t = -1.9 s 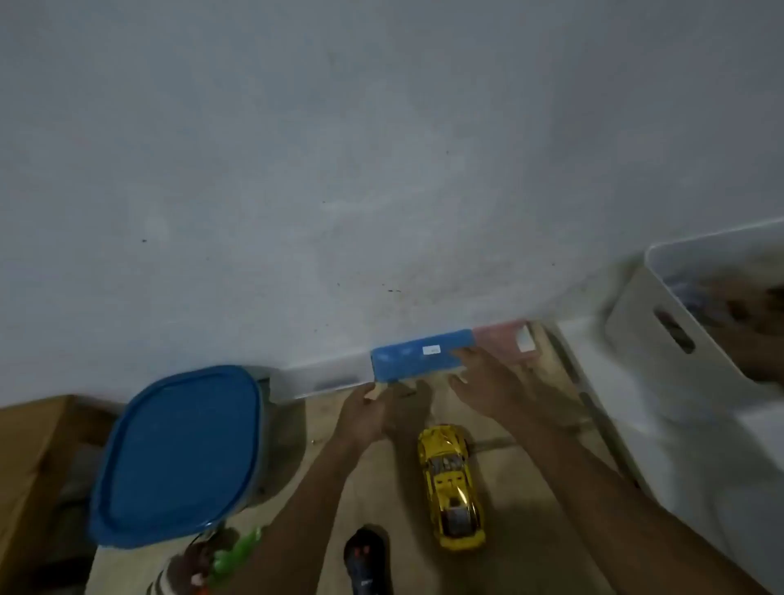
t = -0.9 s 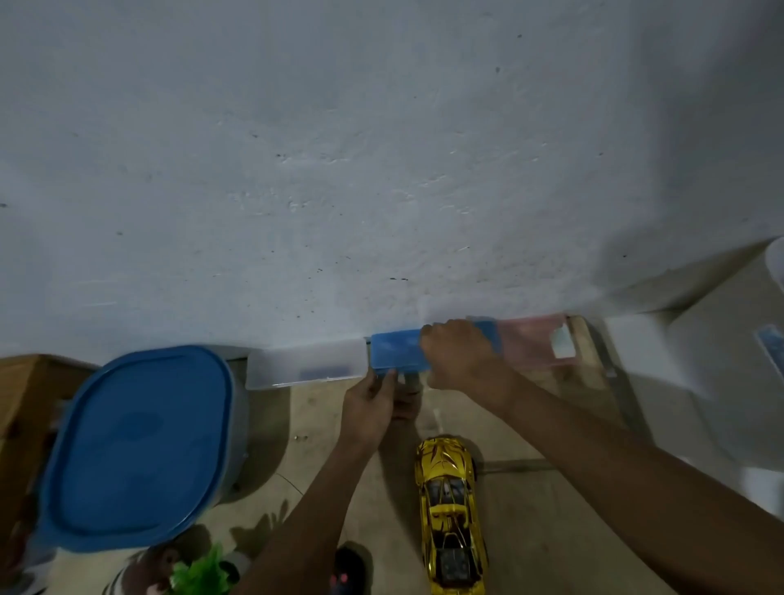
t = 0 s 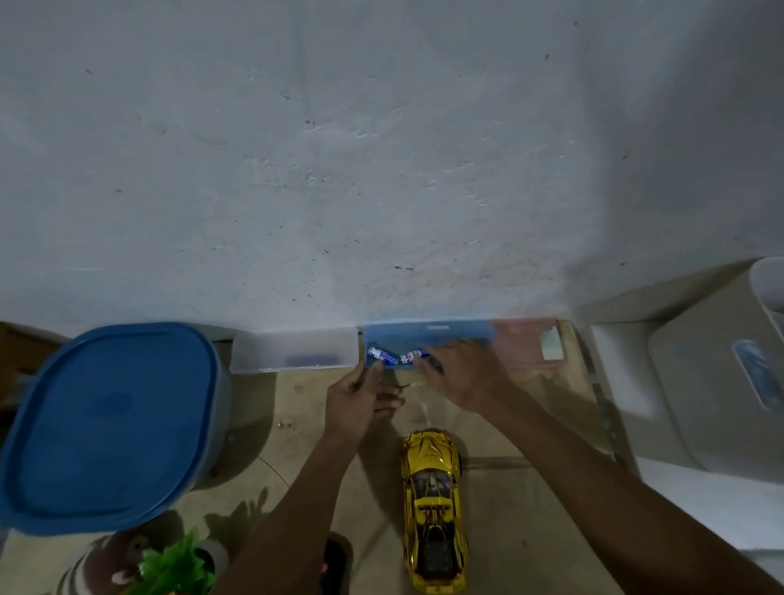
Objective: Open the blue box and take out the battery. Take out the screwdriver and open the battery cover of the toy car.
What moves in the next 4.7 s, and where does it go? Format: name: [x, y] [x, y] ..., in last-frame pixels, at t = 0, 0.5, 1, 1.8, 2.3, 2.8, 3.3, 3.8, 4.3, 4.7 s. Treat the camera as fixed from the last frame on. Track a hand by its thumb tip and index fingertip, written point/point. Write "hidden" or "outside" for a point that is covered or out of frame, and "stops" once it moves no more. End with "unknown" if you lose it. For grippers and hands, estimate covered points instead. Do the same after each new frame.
bunch of blue batteries: [398, 357] [398, 357] [402, 351] [397, 346] [447, 374] [450, 383] [444, 375] stops
left hand: [382, 364]/[382, 356] [381, 365]/[380, 356] [383, 366]/[381, 358] [374, 365]/[391, 373] [377, 364]/[390, 373] [376, 363]/[385, 371] [374, 358]/[384, 363] [376, 357]/[379, 361] [377, 359]/[378, 357] [288, 362]/[258, 363]
right hand: [418, 354]/[422, 340] [413, 356]/[424, 359] [419, 351]/[413, 354] [386, 353]/[413, 360] [441, 372]/[448, 358] [446, 395]/[448, 370] [443, 402]/[446, 393] [435, 369]/[439, 343] [432, 367]/[437, 338] [341, 360]/[330, 338]

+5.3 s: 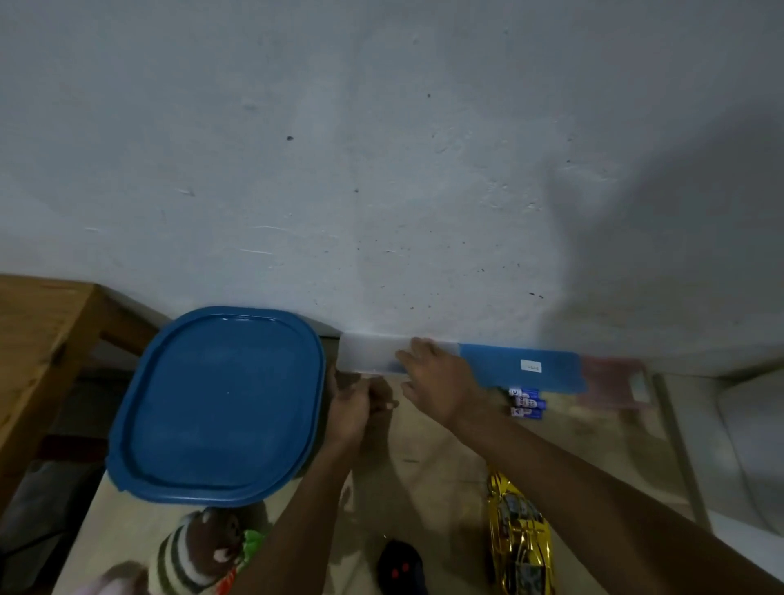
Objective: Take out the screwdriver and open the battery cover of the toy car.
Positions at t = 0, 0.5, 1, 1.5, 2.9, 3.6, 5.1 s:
black-handled screwdriver: hidden hidden [397, 378] [395, 380] [589, 486] hidden outside
yellow toy car: [521, 543] [521, 543] [521, 543] [521, 543] [523, 531] [514, 512] [569, 536]
left hand: [368, 385]/[374, 380] [368, 385]/[376, 384] [358, 374]/[361, 385] [352, 373]/[377, 388] [534, 486]/[464, 443] [527, 517]/[498, 475] [546, 500]/[567, 503]
right hand: [406, 379]/[402, 351] [394, 370]/[392, 348] [412, 345]/[411, 344] [400, 376]/[403, 363] [579, 490]/[568, 471] [584, 503]/[576, 487] [584, 532]/[577, 512]

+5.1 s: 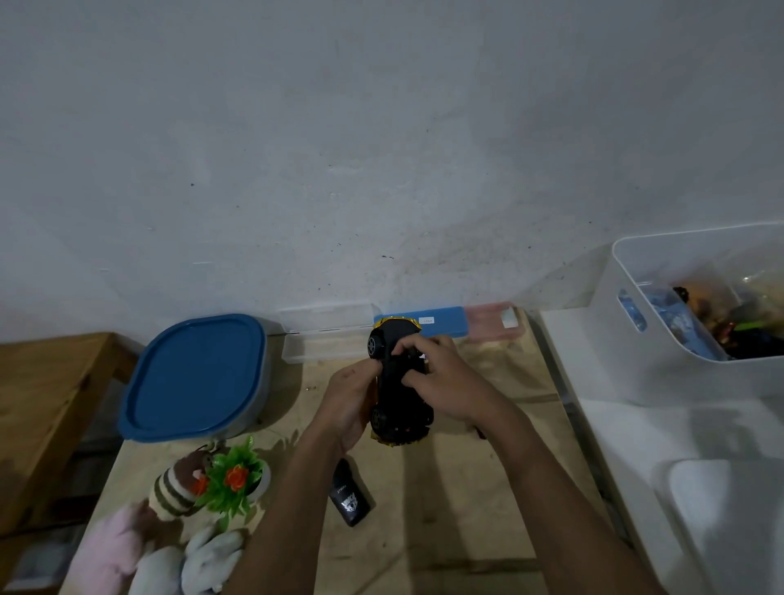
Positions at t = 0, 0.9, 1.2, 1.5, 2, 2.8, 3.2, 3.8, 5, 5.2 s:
black-handled screwdriver: [479, 431] [468, 399] [479, 360] [446, 361] [443, 359] [439, 354] [441, 349] [433, 345] [425, 342] [424, 338]
yellow toy car: [398, 380] [416, 382] [400, 374] [394, 369] [395, 370] [393, 372] [395, 375] stops
black battery cover: [398, 380] [418, 379] [402, 371] [398, 368] [398, 367] [397, 369] [400, 372] stops
left hand: [386, 366]/[401, 366] [396, 370]/[399, 357] [386, 368]/[395, 347] [382, 362]/[382, 330] [386, 363]/[385, 325] [378, 363]/[386, 331] [386, 364]/[389, 324] [385, 370]/[389, 328] [380, 361]/[371, 316] [382, 364]/[372, 318]
right hand: [404, 373]/[389, 356] [465, 413]/[475, 415] [475, 366]/[468, 373] [437, 365]/[437, 364] [431, 362]/[434, 364] [431, 360]/[431, 351] [433, 355]/[435, 349] [437, 342]/[420, 331] [431, 332]/[430, 336] [436, 338]/[417, 316]

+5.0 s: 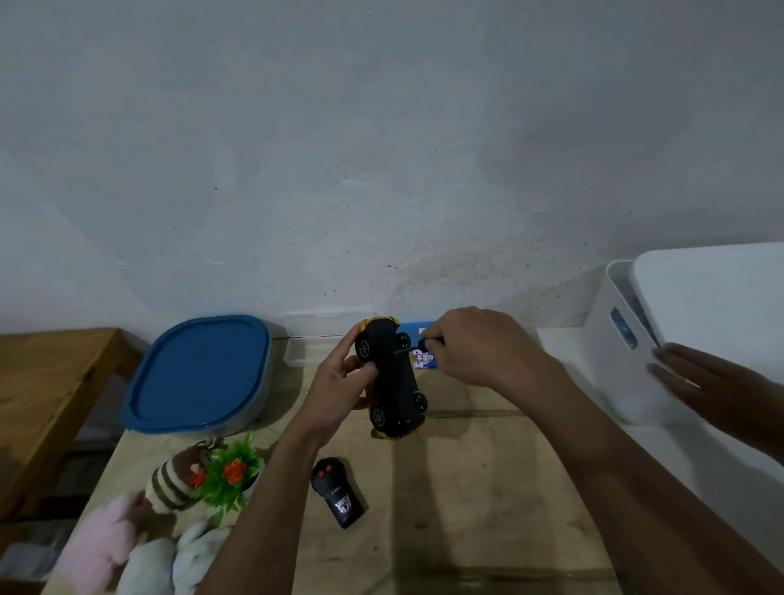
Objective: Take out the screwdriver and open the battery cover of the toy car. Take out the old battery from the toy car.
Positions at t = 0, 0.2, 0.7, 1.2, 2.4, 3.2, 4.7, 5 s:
black-handled screwdriver: [424, 346] [422, 342] [421, 340] [424, 338] [427, 340] [427, 343] [470, 358] [484, 420]
yellow toy car: [392, 378] [392, 381] [391, 378] [394, 378] [392, 376] [394, 379] [401, 392] [390, 392]
black battery cover: [397, 375] [397, 378] [395, 376] [398, 376] [396, 373] [398, 377] [428, 363] [459, 433]
left hand: [379, 362]/[373, 320] [381, 365]/[374, 322] [378, 362]/[372, 319] [383, 363]/[374, 320] [379, 360]/[372, 318] [382, 365]/[375, 322] [386, 377]/[384, 336] [376, 377]/[373, 338]
right hand: [430, 335]/[429, 340] [434, 342]/[417, 321] [427, 329]/[432, 327] [435, 329]/[419, 322] [425, 326]/[436, 328] [427, 334]/[427, 326] [440, 359]/[441, 362] [464, 424]/[471, 435]

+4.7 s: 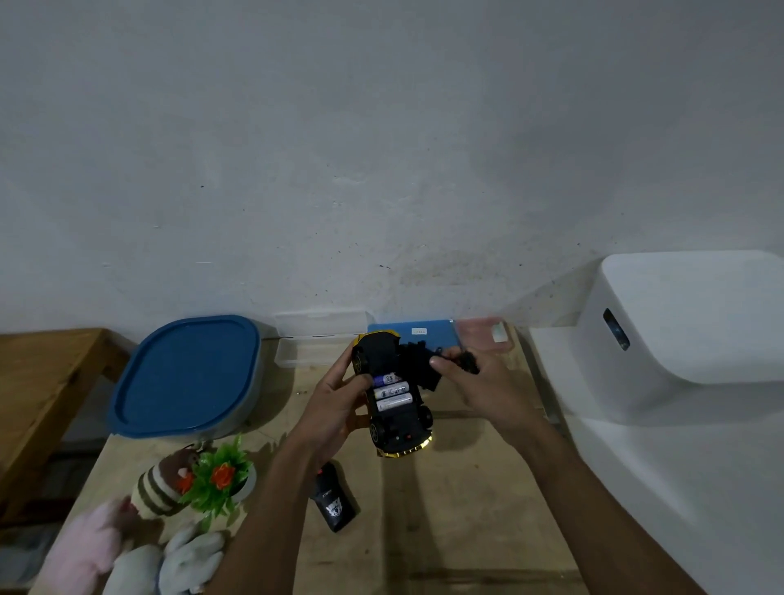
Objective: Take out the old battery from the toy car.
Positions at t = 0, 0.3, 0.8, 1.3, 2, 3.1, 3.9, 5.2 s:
black-handled screwdriver: [463, 361] [477, 421] [485, 417] [481, 424] [472, 441] stops
black battery cover: [420, 366] [452, 434] [448, 439] stops
blue AA battery: [386, 379] [379, 379] [384, 380] [387, 380] [395, 387] [403, 370] [411, 393] [418, 395]
right hand: [433, 360]/[434, 364] [457, 425]/[464, 435] [479, 418]/[480, 413] [439, 383]/[439, 370] [400, 388]/[405, 382] [413, 369]/[417, 363] [377, 396]/[383, 386] [387, 404]/[389, 394]

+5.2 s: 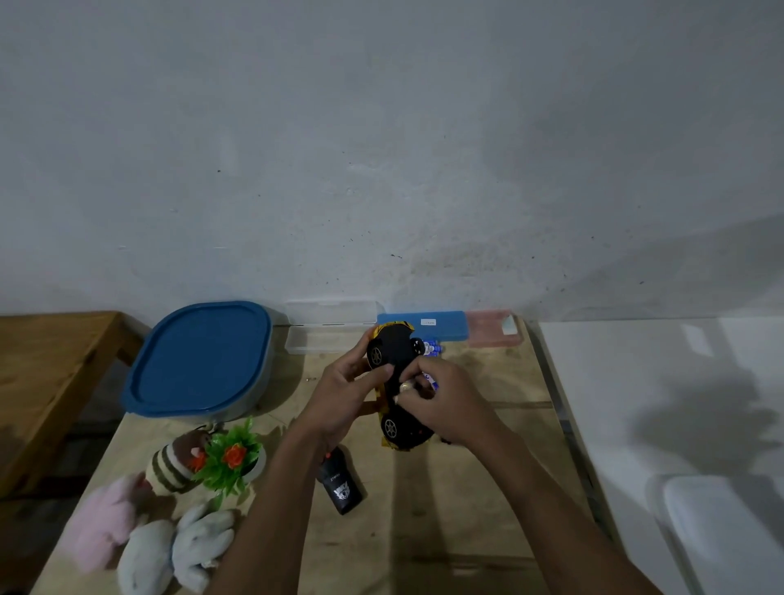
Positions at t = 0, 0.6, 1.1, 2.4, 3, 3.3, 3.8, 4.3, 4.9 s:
yellow toy car: [399, 385] [392, 375] [390, 366] [390, 362] [360, 392] [347, 407] [346, 410] [350, 399] [365, 385]
blue AA battery: [430, 383] [453, 387] hidden hidden hidden hidden hidden hidden hidden
white AA battery: [408, 385] [447, 377] [437, 387] [434, 384] hidden hidden hidden hidden [409, 374]
white AA battery: hidden [397, 384] [398, 377] [400, 372] [363, 390] [357, 401] [360, 410] [355, 396] [366, 377]
left hand: [392, 369]/[383, 325] [376, 360]/[372, 321] [382, 357]/[365, 311] [381, 352]/[362, 311] [369, 341]/[380, 327] [370, 355]/[387, 364] [370, 361]/[386, 367] [359, 348]/[374, 341] [358, 337]/[369, 323]
right hand: [399, 391]/[401, 381] [450, 351]/[431, 355] [409, 378]/[410, 368] [405, 371]/[411, 362] [375, 394]/[361, 383] [365, 405]/[332, 387] [375, 412]/[344, 394] [375, 400]/[353, 381] [374, 377]/[377, 368]

